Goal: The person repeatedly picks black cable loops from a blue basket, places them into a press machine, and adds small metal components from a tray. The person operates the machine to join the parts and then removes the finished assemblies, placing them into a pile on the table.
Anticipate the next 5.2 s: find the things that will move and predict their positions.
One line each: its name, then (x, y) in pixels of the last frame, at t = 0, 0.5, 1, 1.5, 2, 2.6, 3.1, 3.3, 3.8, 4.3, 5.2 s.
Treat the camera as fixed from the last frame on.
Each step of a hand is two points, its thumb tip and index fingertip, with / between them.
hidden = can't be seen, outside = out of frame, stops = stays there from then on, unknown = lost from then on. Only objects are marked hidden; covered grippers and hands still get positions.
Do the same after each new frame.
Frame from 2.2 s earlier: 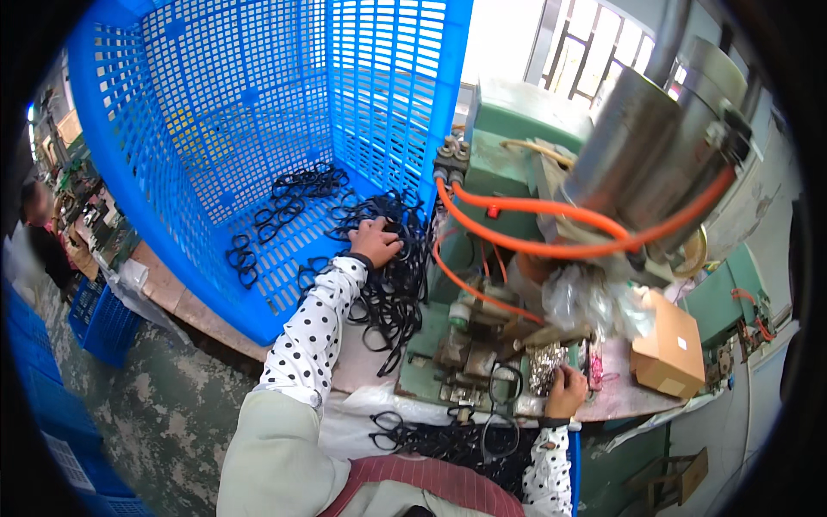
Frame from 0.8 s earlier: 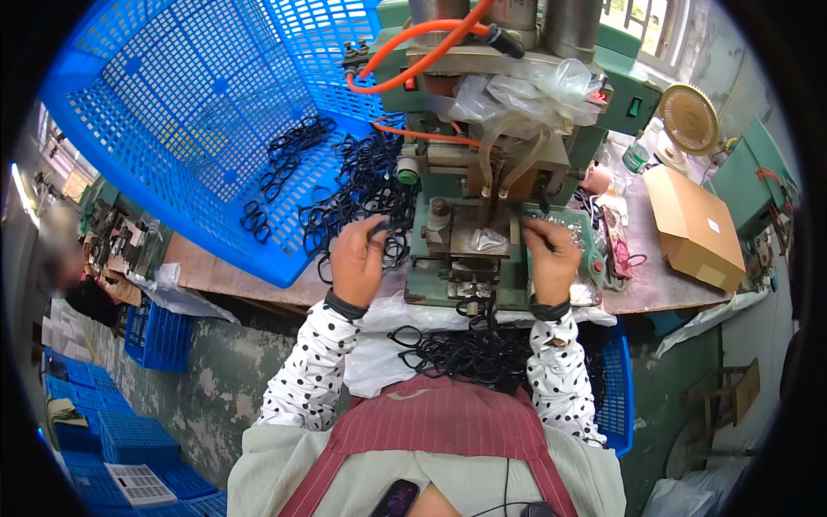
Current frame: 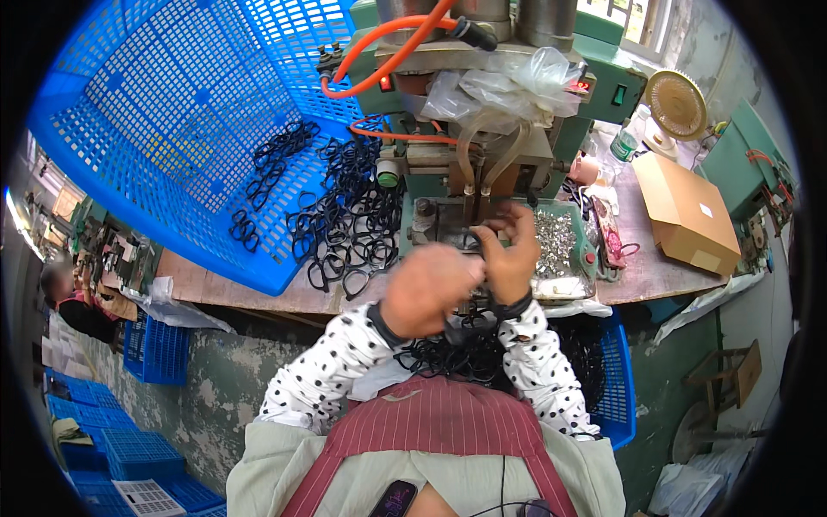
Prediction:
black eyeglass frame: (463, 282) (485, 287) (484, 289) (484, 289) (484, 289) hidden hidden hidden hidden hidden hidden
black eyeglass frame: hidden hidden hidden hidden (387, 247) (398, 210) (488, 294) (487, 290) (492, 291) (492, 291) (485, 288)
pile of black eyeglass frames: (459, 358) (459, 358) (459, 358) (531, 365) (539, 356) hidden hidden hidden hidden hidden hidden
left hand: (457, 281)/(474, 264) (473, 295)/(500, 283) (402, 354)/(387, 348) (516, 373)/(514, 366) (382, 244)/(391, 239) (393, 203)/(395, 190) (478, 301)/(502, 287) (477, 301)/(503, 288) (474, 319)/(486, 288) (346, 202)/(315, 191) (324, 197)/(331, 198)
right hand: (485, 226)/(505, 206) (552, 249)/(563, 243) (560, 240)/(561, 236) (572, 240)/(572, 237) (553, 244)/(554, 238) (479, 235)/(498, 210) (526, 221)/(546, 199) (571, 242)/(581, 233) (569, 240)/(570, 239) (573, 241)/(572, 237) (484, 239)/(501, 214)

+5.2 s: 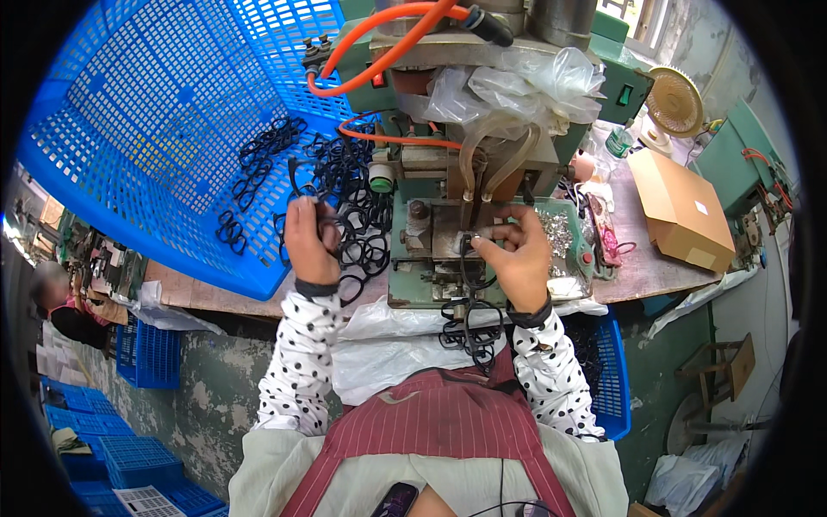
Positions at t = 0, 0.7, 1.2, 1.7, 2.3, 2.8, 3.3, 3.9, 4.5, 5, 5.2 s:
black eyeglass frame: (305, 191) (414, 278) (479, 292) (484, 291) (484, 291) (484, 291) hidden hidden hidden hidden hidden
black eyeglass frame: hidden hidden hidden hidden (300, 253) (387, 257) (390, 213) (479, 293) stops
black eyeglass frame: hidden hidden hidden hidden hidden hidden hidden (357, 279) (357, 279) (338, 272) (338, 262)
left hand: (310, 201)/(317, 202) (420, 266)/(434, 245) (469, 304)/(495, 292) (367, 289)/(377, 272) (306, 256)/(304, 249) (379, 260)/(373, 253) (386, 219)/(388, 204) (468, 306)/(496, 292) (404, 294)/(409, 284) (346, 278)/(340, 280) (338, 258)/(332, 258)
right hand: (478, 241)/(495, 215) (471, 232)/(499, 200) (538, 243)/(547, 234) (555, 233)/(559, 232) (568, 238)/(569, 231) (500, 238)/(500, 228) (470, 233)/(495, 208) (560, 244)/(572, 236) (559, 246)/(561, 242) (554, 247)/(556, 243) (533, 243)/(531, 234)

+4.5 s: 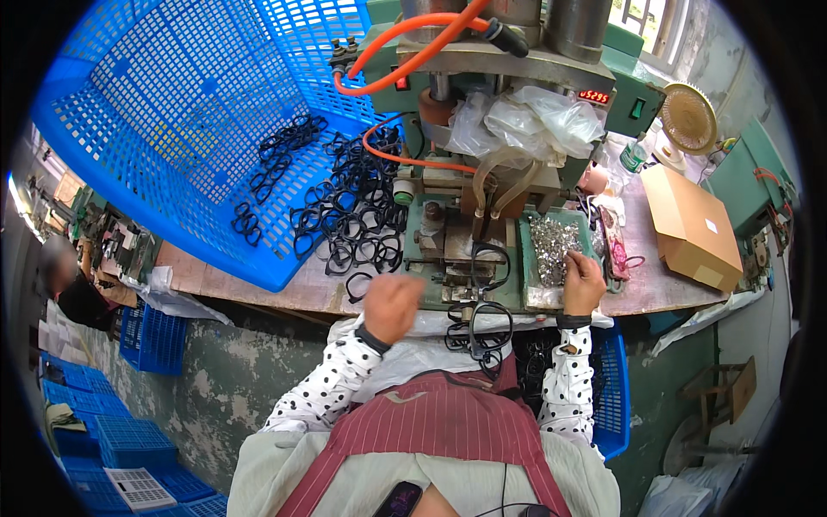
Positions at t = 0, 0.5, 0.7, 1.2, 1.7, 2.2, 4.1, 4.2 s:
black eyeglass frame: (368, 275) (352, 268) (352, 258) (359, 228) (401, 197) (404, 174) (490, 294) (490, 292)
left hand: (415, 293)/(421, 283) (358, 276)/(353, 276) (352, 255)/(347, 254) (363, 239)/(354, 222) (403, 201)/(408, 193) (402, 186)/(409, 179) (477, 306)/(505, 295) (478, 306)/(506, 295)
right hand: (569, 256)/(571, 253) (564, 257)/(566, 253) (544, 252)/(543, 243) (496, 245)/(501, 229) (552, 251)/(558, 246) (571, 243)/(574, 240) (554, 256)/(564, 247) (554, 255)/(563, 248)

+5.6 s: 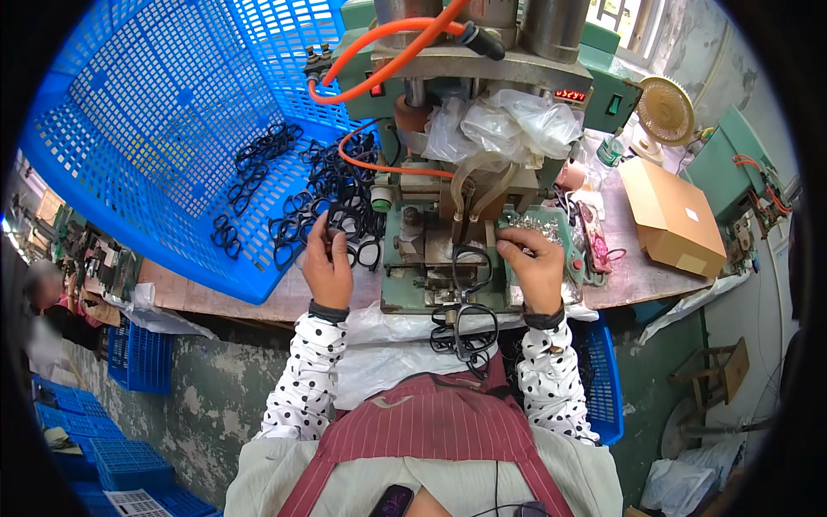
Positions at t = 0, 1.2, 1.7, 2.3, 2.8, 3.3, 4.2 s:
black eyeglass frame: (333, 227) (413, 271) (475, 297) (479, 296) (479, 296) (488, 303) hidden
black eyeglass frame: hidden hidden hidden hidden (337, 216) (455, 266) (484, 294)
left hand: (341, 237)/(326, 214) (416, 265)/(432, 239) (462, 306)/(491, 293) (355, 234)/(360, 223) (340, 227)/(340, 216) (465, 303)/(489, 285) (469, 317)/(498, 298)
right hand: (502, 246)/(500, 233) (463, 240)/(492, 205) (530, 248)/(541, 240) (552, 238)/(554, 235) (542, 241)/(542, 236) (478, 252)/(486, 229) (540, 248)/(548, 244)

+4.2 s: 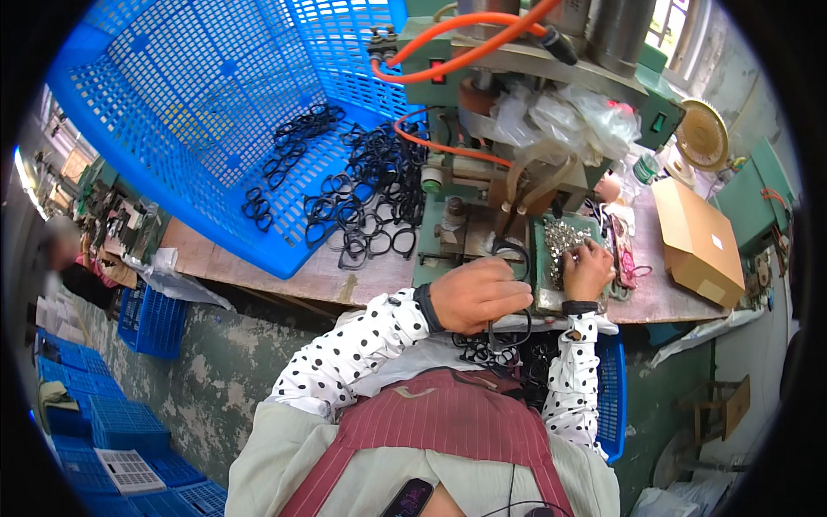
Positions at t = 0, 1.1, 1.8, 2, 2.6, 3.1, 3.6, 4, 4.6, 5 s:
black eyeglass frame: hidden (354, 198) (489, 274) (499, 291) (509, 295) (506, 295) (506, 295) (506, 295) hidden hidden
black eyeglass frame: hidden hidden hidden hidden hidden (353, 235) (361, 227) (478, 254) (502, 300) (503, 295)
left hand: (498, 313)/(530, 297) (367, 207)/(361, 203) (496, 313)/(522, 299) (500, 323)/(524, 310) (498, 315)/(527, 302) (372, 237)/(358, 230) (366, 233)/(361, 229) (481, 292)/(507, 279) (497, 320)/(523, 307) (494, 311)/(525, 300)
right hand: (570, 255)/(578, 252) (570, 252)/(573, 247) (505, 238)/(530, 214) (509, 234)/(535, 210) (569, 252)/(577, 251) (575, 248)/(578, 246) (566, 245)/(568, 242) (526, 251)/(526, 239) (513, 234)/(540, 206) (575, 273)/(587, 273)

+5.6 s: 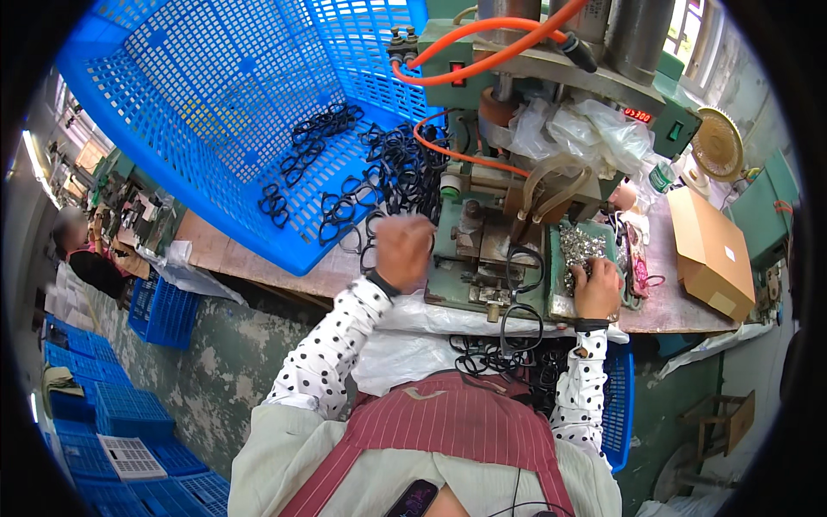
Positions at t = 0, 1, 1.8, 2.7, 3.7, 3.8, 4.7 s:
black eyeglass frame: hidden (355, 191) (453, 221) (520, 299) stops
black eyeglass frame: hidden hidden hidden hidden (375, 240) (376, 229) (501, 263)
left hand: (426, 242)/(433, 231) (347, 201)/(342, 199) (456, 224)/(455, 204) (509, 309)/(539, 301) (376, 245)/(384, 238) (379, 235)/(381, 228) (507, 309)/(533, 298)
right hand: (589, 267)/(595, 266) (596, 263)/(600, 259) (515, 244)/(536, 228) (594, 244)/(608, 236) (596, 255)/(600, 251) (596, 255)/(599, 250) (523, 240)/(543, 221)

